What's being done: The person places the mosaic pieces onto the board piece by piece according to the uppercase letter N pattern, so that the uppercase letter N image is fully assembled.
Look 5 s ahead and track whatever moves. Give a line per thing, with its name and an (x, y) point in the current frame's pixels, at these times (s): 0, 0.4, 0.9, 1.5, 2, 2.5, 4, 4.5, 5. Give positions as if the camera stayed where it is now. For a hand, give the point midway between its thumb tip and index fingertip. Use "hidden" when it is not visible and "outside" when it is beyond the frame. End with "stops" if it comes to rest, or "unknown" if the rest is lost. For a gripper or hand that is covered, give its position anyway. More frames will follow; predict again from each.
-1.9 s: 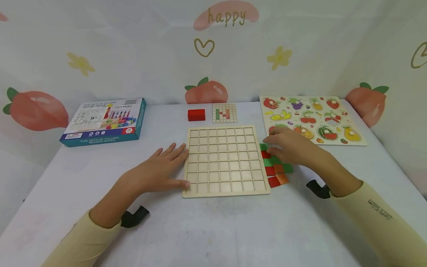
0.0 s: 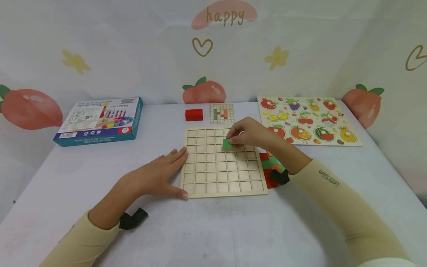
green square mosaic tile: (228, 144) (209, 147) (201, 147) stops
green square mosaic tile: (286, 169) (286, 169) (286, 169) (286, 169) (286, 169) (286, 169) (280, 162) (260, 158) (240, 155)
right hand: (227, 142) (208, 145) (199, 146) (199, 147) (220, 147) (266, 164) (279, 160) (260, 156) (241, 153)

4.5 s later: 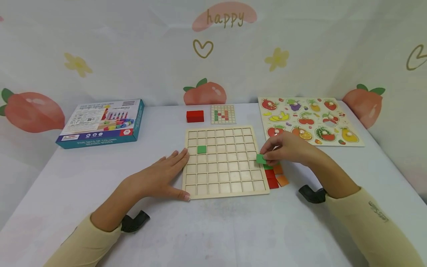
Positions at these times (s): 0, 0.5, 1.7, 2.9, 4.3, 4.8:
green square mosaic tile: (262, 159) (241, 156) (203, 158) stops
right hand: (261, 157) (242, 154) (203, 156) (202, 160) (246, 165) (278, 165)

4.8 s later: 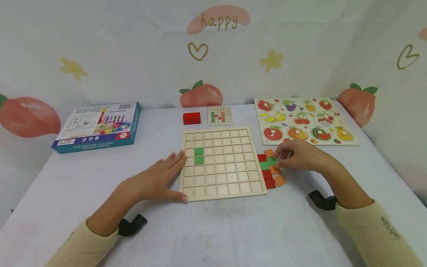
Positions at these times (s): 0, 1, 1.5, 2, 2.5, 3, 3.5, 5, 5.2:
green square mosaic tile: (272, 161) (273, 162) (272, 160) (258, 159) (237, 163) (217, 164) (201, 168) stops
green square mosaic tile: (264, 165) (264, 165) (264, 165) (264, 165) (264, 165) (264, 165) hidden (270, 164) (274, 162)
right hand: (274, 165) (275, 164) (272, 159) (258, 158) (236, 162) (217, 163) (202, 167) (271, 163) (274, 162)

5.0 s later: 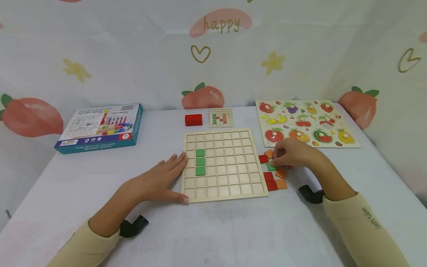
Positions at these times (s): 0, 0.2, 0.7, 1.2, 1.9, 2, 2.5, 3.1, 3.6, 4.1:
green square mosaic tile: (271, 166) (275, 164) (275, 163) (266, 162) (233, 169) (228, 170) (208, 178) (200, 182) stops
right hand: (272, 165) (275, 164) (275, 163) (266, 161) (233, 168) (228, 170) (208, 176) (200, 182) (213, 176) (258, 160)

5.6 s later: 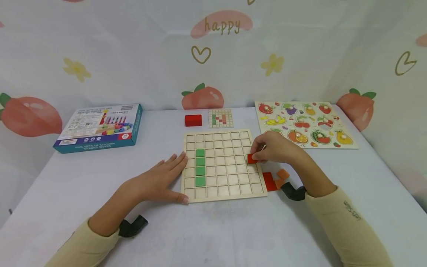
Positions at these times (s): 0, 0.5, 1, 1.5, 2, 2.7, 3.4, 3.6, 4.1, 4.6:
red square mosaic tile: (252, 159) (234, 158) (219, 161) (210, 161) stops
right hand: (251, 158) (233, 158) (218, 160) (209, 160) (208, 160) (252, 172) (265, 183) (266, 183) (266, 180) (267, 178)

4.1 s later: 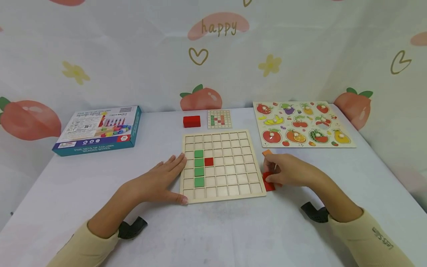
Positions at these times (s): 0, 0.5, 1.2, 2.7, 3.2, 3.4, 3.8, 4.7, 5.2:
red square mosaic tile: (268, 177) (267, 176) (249, 171) (220, 170) stops
red square mosaic tile: (270, 187) (270, 187) (270, 187) (270, 187) (270, 187) (268, 185) (268, 186) (262, 180) (241, 177)
right hand: (265, 179) (266, 177) (249, 170) (228, 167) (264, 183) (266, 189) (268, 190) (261, 180) (241, 177)

